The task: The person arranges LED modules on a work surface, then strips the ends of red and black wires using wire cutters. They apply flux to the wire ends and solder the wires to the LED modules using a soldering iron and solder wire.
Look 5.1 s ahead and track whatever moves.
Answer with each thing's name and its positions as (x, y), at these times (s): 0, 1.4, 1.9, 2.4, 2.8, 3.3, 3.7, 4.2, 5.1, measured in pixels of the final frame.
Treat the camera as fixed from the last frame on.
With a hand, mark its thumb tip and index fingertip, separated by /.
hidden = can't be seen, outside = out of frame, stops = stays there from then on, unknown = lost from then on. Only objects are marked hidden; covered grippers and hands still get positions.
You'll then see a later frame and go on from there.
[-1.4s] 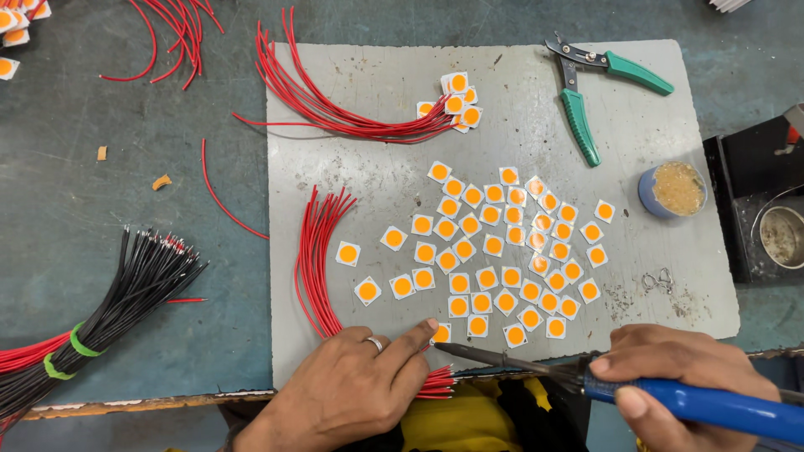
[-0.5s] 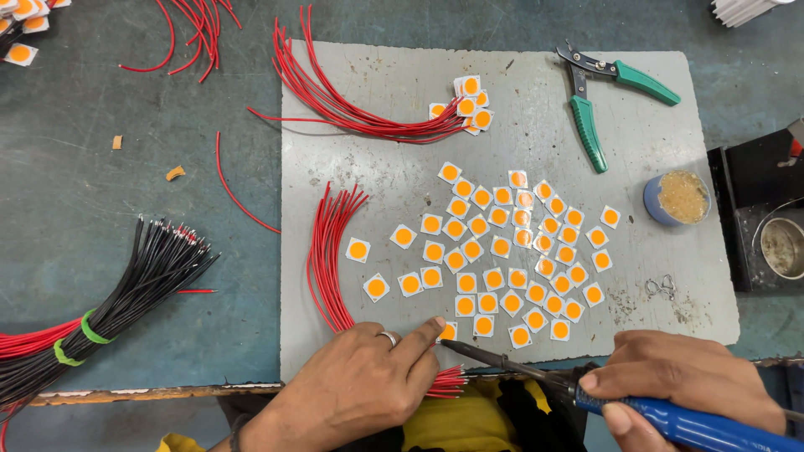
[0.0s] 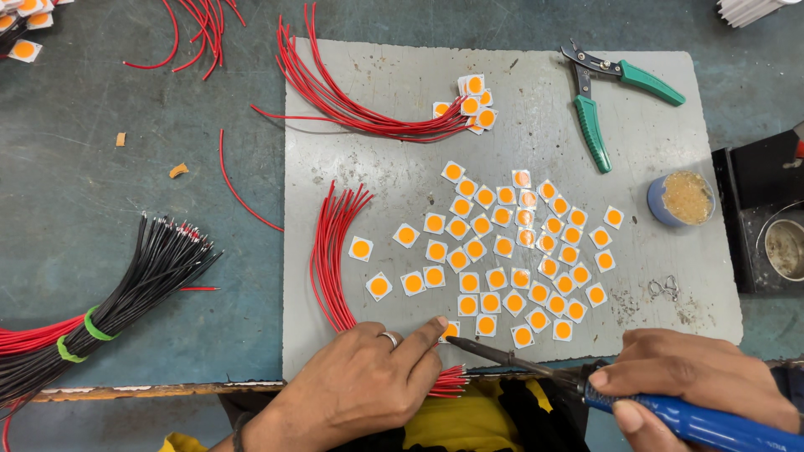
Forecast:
blue-handled soldering iron: (609, 397) outside outside (800, 406) (637, 346) (504, 328) (574, 335) (681, 360) (627, 415)
bunch of loose red wires: (335, 305) (294, 247) (273, 267) (251, 287) (257, 281) (333, 315) (329, 311) (326, 308) (340, 309)
square white and orange LED module: (450, 330) (450, 330) (450, 330) (300, 230) (388, 209) stops
square white and orange LED module: (486, 325) (486, 325) (486, 325) (486, 325) (486, 325) (486, 325) (486, 325) (459, 338) (462, 340)
left hand: (413, 374)/(407, 358) (393, 338)/(399, 320) unknown
right hand: (607, 384)/(604, 368) outside (801, 393)/(786, 379) outside/(802, 389) (697, 414)/(672, 355) (501, 363)/(509, 312) (555, 396)/(561, 370) (694, 424)/(687, 401) (658, 440)/(643, 406)

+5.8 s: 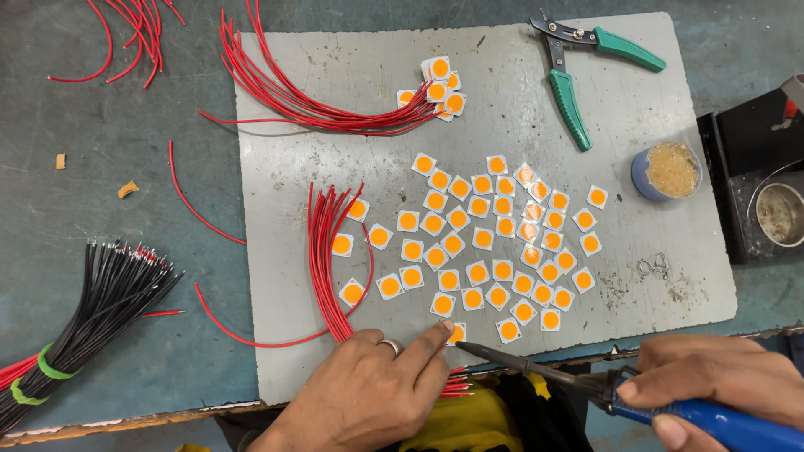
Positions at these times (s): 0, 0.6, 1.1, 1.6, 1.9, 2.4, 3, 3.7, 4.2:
right hand: (647, 412)/(630, 387) (635, 409)/(623, 386) (623, 405)/(614, 387) (633, 403)/(621, 386) (636, 404)/(621, 384) (667, 395)/(652, 366) (630, 395)/(616, 374) (624, 402)/(614, 382) (646, 399)/(634, 371)

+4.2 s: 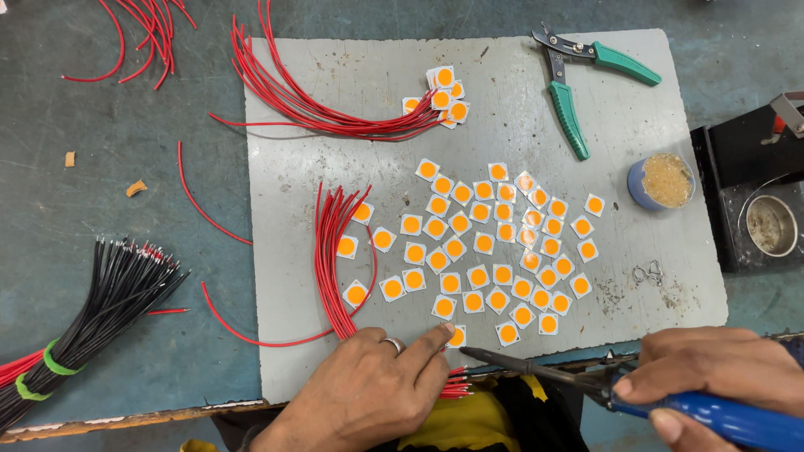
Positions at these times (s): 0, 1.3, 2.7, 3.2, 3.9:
blue-handled soldering iron: (628, 394) (469, 201) (633, 228) (535, 249) (514, 291)
bunch of loose red wires: (337, 314) (176, 287) (186, 207) (216, 148) (268, 332)
square white and orange LED module: (362, 212) (362, 212) (306, 70) (379, 65) (379, 65)
square white and orange LED module: (456, 336) (280, 187) (291, 49) (459, 66) (459, 66)
left hand: (426, 376)/(411, 369) (302, 260)/(288, 253) (246, 199)/(249, 187) (310, 179)/(294, 140) (366, 376)/(366, 351)
right hand: (642, 404)/(630, 377) (440, 260)/(454, 223) (567, 275)/(617, 250) (490, 304)/(528, 267) (483, 341)/(501, 330)

